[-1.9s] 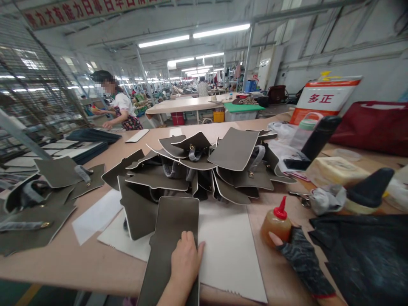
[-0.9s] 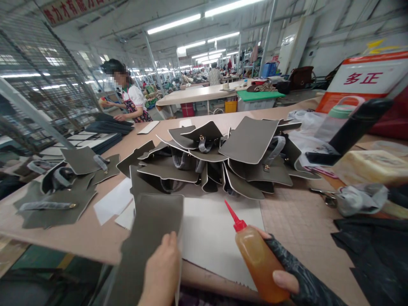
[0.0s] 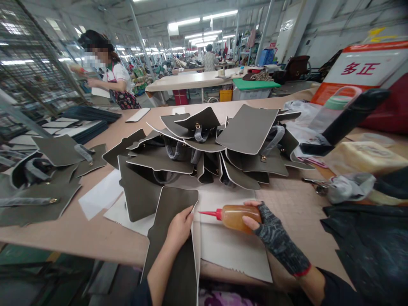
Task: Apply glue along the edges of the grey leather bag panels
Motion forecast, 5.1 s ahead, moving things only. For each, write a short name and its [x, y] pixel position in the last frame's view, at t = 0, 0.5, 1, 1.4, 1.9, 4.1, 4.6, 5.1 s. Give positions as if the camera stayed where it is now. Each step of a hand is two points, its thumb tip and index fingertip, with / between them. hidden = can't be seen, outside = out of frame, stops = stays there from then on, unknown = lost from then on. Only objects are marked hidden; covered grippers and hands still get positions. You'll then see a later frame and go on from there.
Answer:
amber glue bottle with red nozzle: [238, 218] [225, 204] [225, 202] [225, 202] [229, 213] [290, 229] [283, 220] [283, 212]
left hand: [192, 214]/[194, 207] [192, 212]/[195, 208] [193, 213]/[194, 208] [194, 213]/[195, 208] [194, 213]/[194, 207] [194, 221]/[194, 213] [195, 236]/[202, 227] [160, 238]/[156, 231]
right hand: [247, 218]/[247, 207] [230, 206]/[229, 195] [230, 204]/[228, 193] [229, 203]/[229, 191] [232, 212]/[233, 199] [298, 228]/[271, 225] [295, 230]/[278, 222] [291, 227]/[299, 218]

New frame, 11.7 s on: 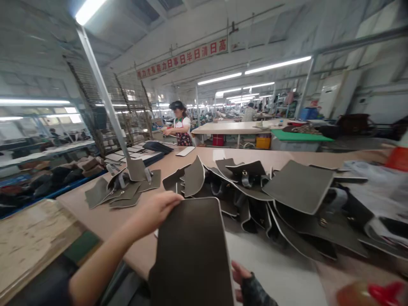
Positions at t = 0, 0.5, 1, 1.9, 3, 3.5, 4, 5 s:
amber glue bottle with red nozzle: [363, 296] [363, 296] [363, 296] [371, 302] outside [311, 284] [313, 292] outside
grey leather bag panel: [190, 255] [206, 297] [200, 300] [226, 280] [223, 279] [224, 276] stops
left hand: [175, 201]/[181, 205] [242, 267]/[245, 257] [223, 271]/[218, 250] [258, 286]/[249, 266] [250, 274]/[254, 277] stops

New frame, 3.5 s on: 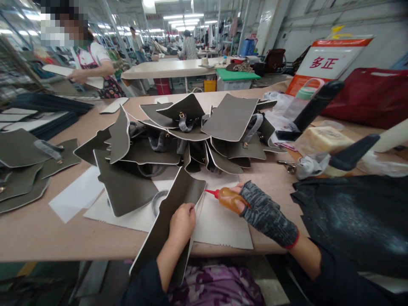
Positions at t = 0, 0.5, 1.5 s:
amber glue bottle with red nozzle: [231, 200] [232, 204] [232, 222]
right hand: [238, 200]/[232, 190] [238, 199]/[233, 191] [239, 217]/[233, 208]

